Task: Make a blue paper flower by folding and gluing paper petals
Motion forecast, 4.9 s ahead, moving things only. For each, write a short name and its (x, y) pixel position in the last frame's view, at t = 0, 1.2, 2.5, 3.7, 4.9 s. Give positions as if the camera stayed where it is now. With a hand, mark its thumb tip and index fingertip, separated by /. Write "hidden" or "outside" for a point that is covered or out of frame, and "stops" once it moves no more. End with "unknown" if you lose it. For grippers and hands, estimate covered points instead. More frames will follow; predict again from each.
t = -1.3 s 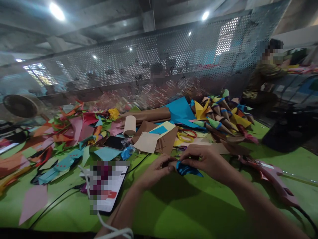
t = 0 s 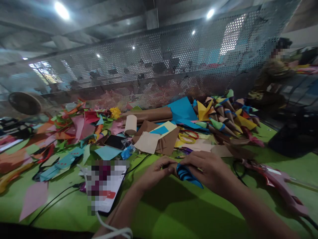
blue folded paper flower: (187, 175) (187, 176) (182, 168) (180, 169) (183, 173)
left hand: (175, 168)/(179, 167) (175, 168)/(180, 165) (178, 177)/(175, 163) (172, 164)/(178, 164) (174, 165)/(176, 160)
right hand: (188, 164)/(181, 165) (187, 164)/(183, 166) (184, 159)/(182, 160) (184, 165)/(176, 162) (177, 164)/(175, 165)

